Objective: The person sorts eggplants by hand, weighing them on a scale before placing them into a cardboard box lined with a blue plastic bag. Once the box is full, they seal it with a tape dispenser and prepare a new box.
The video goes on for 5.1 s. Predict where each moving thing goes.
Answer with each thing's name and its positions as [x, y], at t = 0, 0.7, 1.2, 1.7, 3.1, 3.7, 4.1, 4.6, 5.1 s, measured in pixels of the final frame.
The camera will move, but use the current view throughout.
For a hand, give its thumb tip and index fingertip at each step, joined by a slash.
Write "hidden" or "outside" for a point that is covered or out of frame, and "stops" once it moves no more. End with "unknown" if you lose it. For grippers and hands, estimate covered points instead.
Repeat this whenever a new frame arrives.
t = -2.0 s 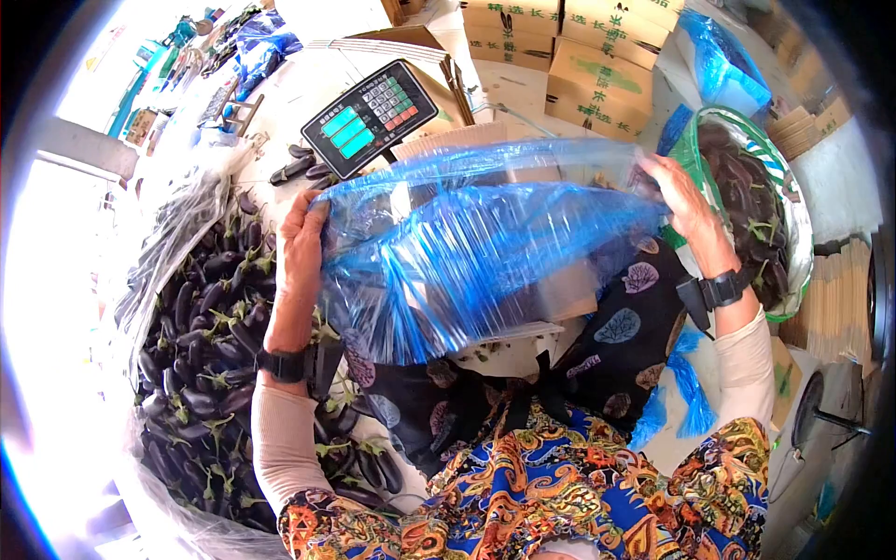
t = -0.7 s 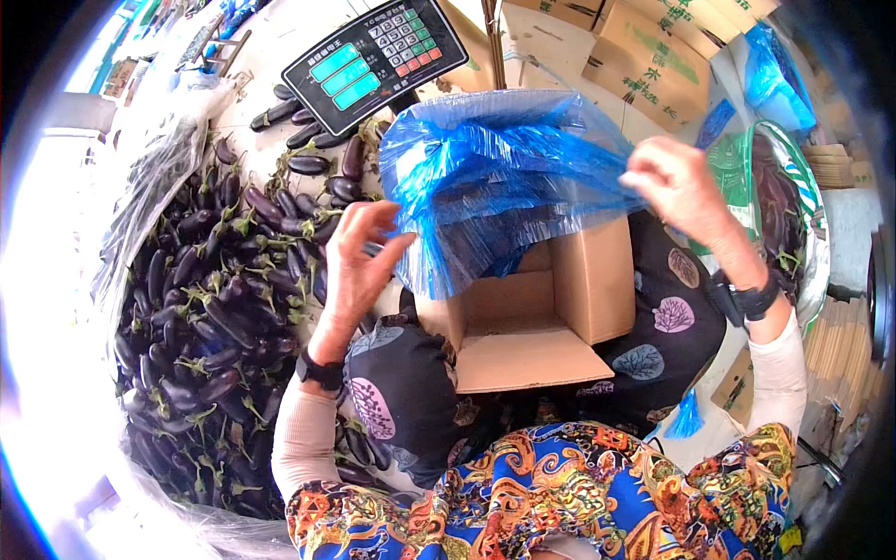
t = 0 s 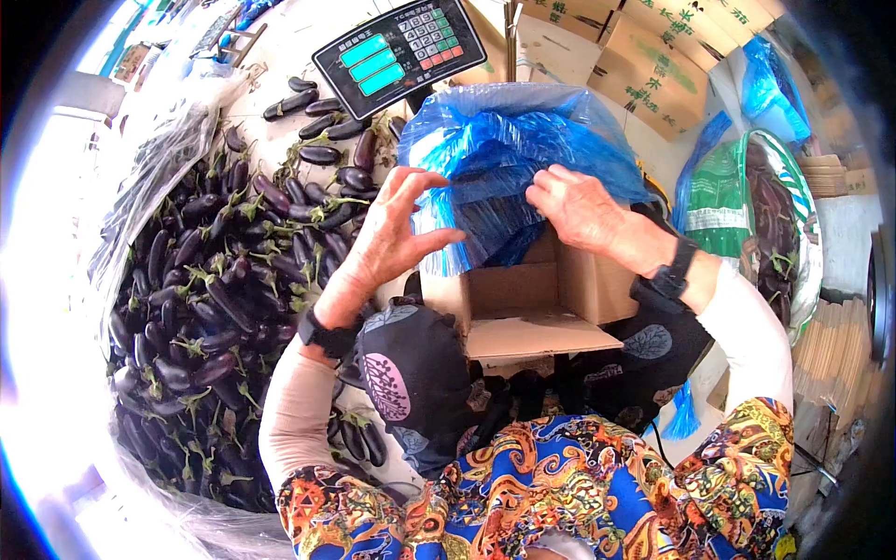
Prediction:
blue plastic liner bag: [511, 168] [502, 171] [498, 163] [505, 182] [510, 226] [511, 225] [496, 217] [534, 223] [491, 223]
left hand: [457, 238]/[445, 182] [454, 283]/[440, 200] [455, 277]/[439, 223] [426, 260]/[417, 252] [419, 315]/[433, 301] [430, 313]/[431, 318] [341, 288]/[343, 282] [319, 204]/[314, 222] [300, 257]/[317, 243]
right hand: [550, 214]/[543, 206] [519, 215]/[516, 204] [503, 200]/[502, 196] [571, 222]/[587, 221] [583, 214]/[594, 192] [516, 263]/[508, 245] [493, 263]/[485, 253] [477, 221]/[474, 219] [454, 242]/[464, 238]

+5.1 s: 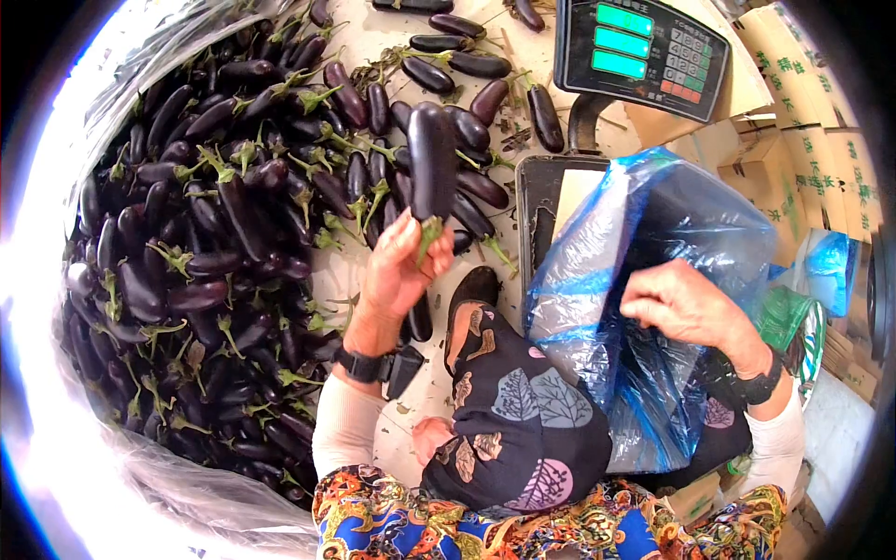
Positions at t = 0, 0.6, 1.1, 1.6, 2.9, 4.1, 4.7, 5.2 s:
dark purple eggplant: [431, 158] [637, 283] hidden hidden hidden hidden hidden hidden
long-stemmed purple eggplant: [402, 116] [402, 116] [434, 111] [667, 263] hidden hidden hidden hidden
plump dark eggplant: [434, 158] [434, 158] [434, 158] [434, 158] [650, 241] hidden hidden hidden
dark purple eggplant: [469, 127] [469, 127] [469, 127] [469, 127] hidden [679, 367] hidden hidden
dark purple eggplant: [472, 151] [472, 151] [472, 151] [472, 151] [472, 151] [472, 151] [467, 155] [605, 227]
left hand: [408, 222]/[433, 210] [435, 163]/[425, 154] [423, 133]/[417, 118] [555, 260]/[567, 239] [679, 251]/[661, 151] [531, 185]/[540, 161] [460, 159]/[469, 145] [637, 241]/[615, 202]
right hand: [631, 322]/[632, 316] [625, 277]/[625, 263] [603, 279]/[606, 274] [685, 252]/[665, 244] [669, 320]/[678, 261] [670, 369]/[657, 327] [553, 310]/[550, 295] [654, 311]/[651, 228]

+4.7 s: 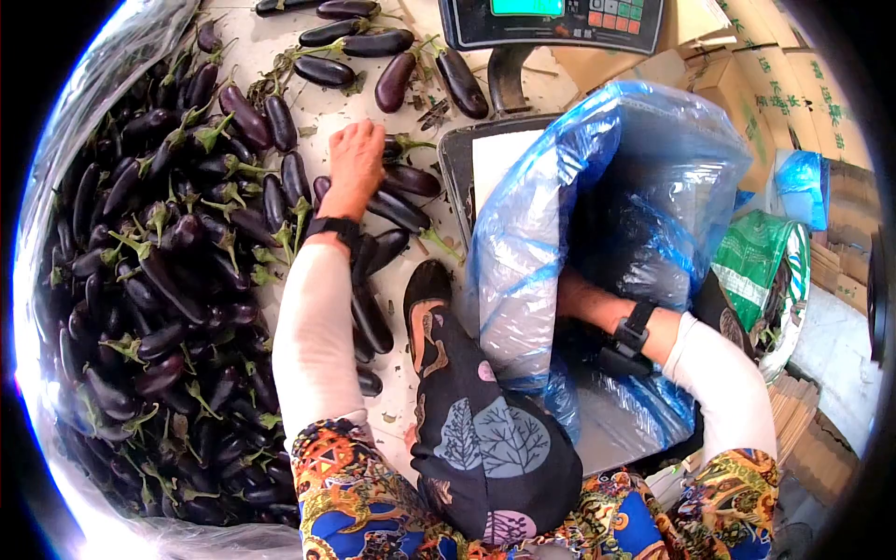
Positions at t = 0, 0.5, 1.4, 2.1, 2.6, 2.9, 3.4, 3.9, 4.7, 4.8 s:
dark purple eggplant: [381, 147] [584, 293] hidden hidden hidden hidden hidden hidden hidden hidden
long dark eggplant: [398, 210] [393, 208] [387, 204] [532, 333] [577, 268] hidden hidden hidden hidden hidden
reddish purple eggplant: [410, 179] [410, 179] [410, 179] [410, 179] [410, 179] [410, 179] [405, 170] [701, 404] hidden hidden
left hand: [374, 154]/[379, 136] [578, 270]/[542, 202] [400, 236]/[422, 212] [487, 220]/[487, 163] [636, 310]/[620, 291] [389, 153]/[396, 150] [376, 175]/[387, 154] [634, 373]/[721, 342] [378, 262]/[355, 231] [374, 242]/[344, 215]
right hand: [511, 294]/[505, 277] [618, 335]/[602, 219] [546, 312]/[551, 291] [648, 262]/[642, 244] [573, 300]/[580, 283] [563, 271]/[580, 249] [583, 286]/[596, 268] [741, 362]/[669, 323] [539, 304]/[550, 295] [554, 307]/[568, 298]

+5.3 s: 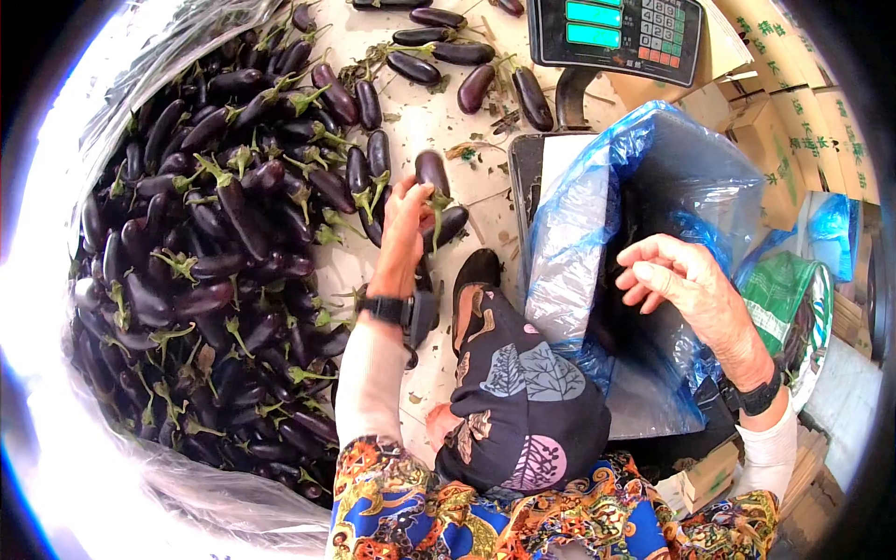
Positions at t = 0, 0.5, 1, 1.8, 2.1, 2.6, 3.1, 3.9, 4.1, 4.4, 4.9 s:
reddish purple eggplant: [433, 176] [688, 253] hidden hidden hidden hidden hidden hidden hidden hidden hidden
slender dark eggplant: [378, 154] [382, 152] [386, 150] [694, 236] [642, 201] hidden hidden hidden hidden hidden hidden
slender dark eggplant: [357, 171] [357, 165] [358, 160] [668, 236] [621, 199] hidden hidden hidden hidden hidden hidden
glossy purple eggplant: [400, 212] [400, 212] [400, 212] [400, 212] [400, 212] [400, 212] [392, 208] [596, 215] [593, 219] [578, 198] [641, 254]
purple eggplant: hidden hidden hidden hidden hidden hidden hidden hidden [598, 315] [665, 375] [573, 293]
left hand: [427, 188]/[420, 177] [412, 154]/[384, 132] [396, 173]/[366, 153] [666, 254]/[674, 209] [626, 267]/[627, 248] [540, 204]/[552, 169] [406, 230]/[378, 220] [573, 250]/[605, 196] [574, 260]/[596, 202] [557, 249]/[566, 185] [610, 269]/[669, 231]
right hand: [640, 263]/[625, 264] [696, 256]/[677, 242] [588, 225]/[601, 212] [690, 223]/[679, 216] [644, 218]/[650, 200] [636, 218]/[652, 199] [652, 210]/[660, 193] [585, 323]/[593, 303] [605, 341]/[603, 323] [671, 391]/[675, 379] [568, 309]/[571, 293]

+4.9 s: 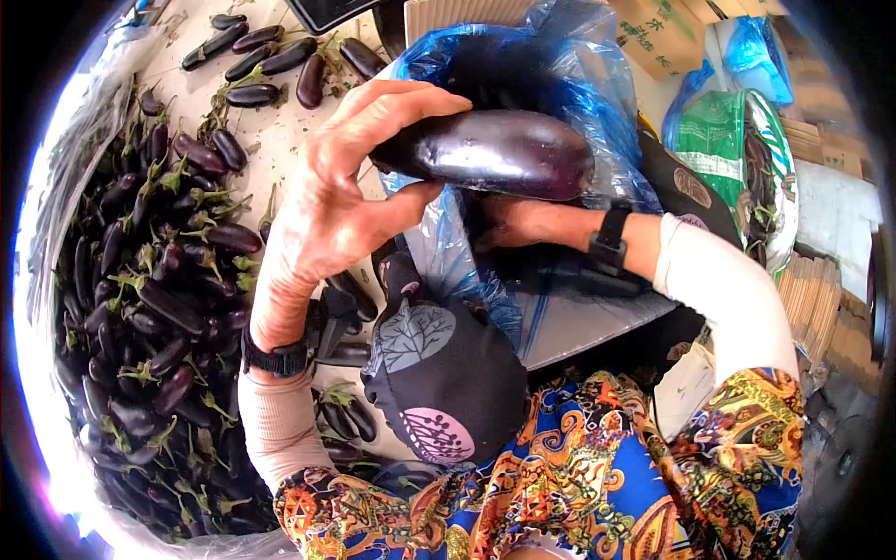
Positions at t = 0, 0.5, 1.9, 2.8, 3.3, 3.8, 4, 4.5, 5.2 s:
blue plastic liner bag: [529, 203] [529, 203] [529, 203] [529, 203] [554, 199] [582, 163] [524, 155] [469, 151] [435, 98]
glossy purple eggplant: [483, 153] [534, 188] hidden hidden hidden hidden hidden hidden hidden
dark purple eggplant: [331, 223] [331, 223] [536, 237] hidden hidden hidden hidden hidden hidden
curved dark eggplant: [273, 244] [273, 244] [273, 244] [284, 247] [329, 181] [540, 138] [499, 124] hidden hidden
left hand: [421, 191]/[460, 111] [505, 189]/[549, 138] [318, 210]/[318, 154] [288, 241]/[269, 243] [337, 226]/[267, 137] [548, 171]/[558, 155] [495, 183]/[506, 175] [255, 91]/[250, 75] [261, 43]/[257, 18]
right hand: [479, 243]/[479, 225] [533, 240]/[516, 219] [541, 236]/[525, 208] [547, 197]/[562, 175] [506, 77]/[486, 68] outside outside outside outside

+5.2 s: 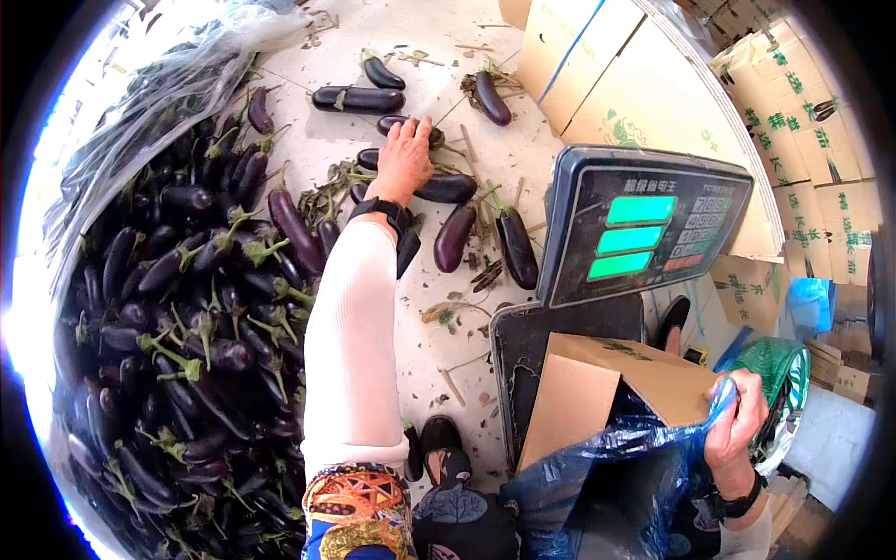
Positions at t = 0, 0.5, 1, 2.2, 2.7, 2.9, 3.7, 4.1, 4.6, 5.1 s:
blue plastic liner bag: [623, 483] [630, 476] [628, 478] [629, 463] [623, 460] [627, 489] [607, 430] [602, 451] [590, 456] [590, 456]
thick dark eggplant: [445, 188] [445, 188] [428, 283] hidden hidden hidden hidden hidden hidden hidden
slim dark eggplant: [371, 158] [369, 171] [419, 373] hidden hidden hidden hidden hidden hidden hidden
small purple eggplant: [410, 130] [400, 148] [375, 376] hidden hidden hidden hidden hidden hidden hidden
reddish purple eggplant: [454, 237] [454, 237] [454, 237] [373, 339] [387, 340] stops
long dark eggplant: [515, 248] [515, 248] [515, 248] [420, 333] [473, 349] [473, 349] hidden hidden hidden hidden
dark purple eggplant: [328, 235] [328, 235] [328, 235] [328, 235] [353, 272] [386, 389] [674, 485] [655, 450] [623, 402] [653, 440]
left hand: [420, 153]/[428, 117] [426, 170]/[420, 134] [398, 341]/[374, 332] [421, 334]/[423, 308] [354, 281]/[350, 272] [371, 461]/[388, 383] [573, 405]/[558, 388] [523, 380]/[526, 372] [424, 340]/[426, 328] [447, 346]/[437, 336]
right hand: [728, 388]/[726, 383] [736, 366]/[731, 361] [740, 358]/[731, 354] [744, 350]/[734, 347] [736, 314]/[721, 309] [783, 368]/[765, 344] [687, 485]/[672, 462] [664, 449]/[652, 422] [598, 424]/[628, 357] [678, 410]/[666, 389]

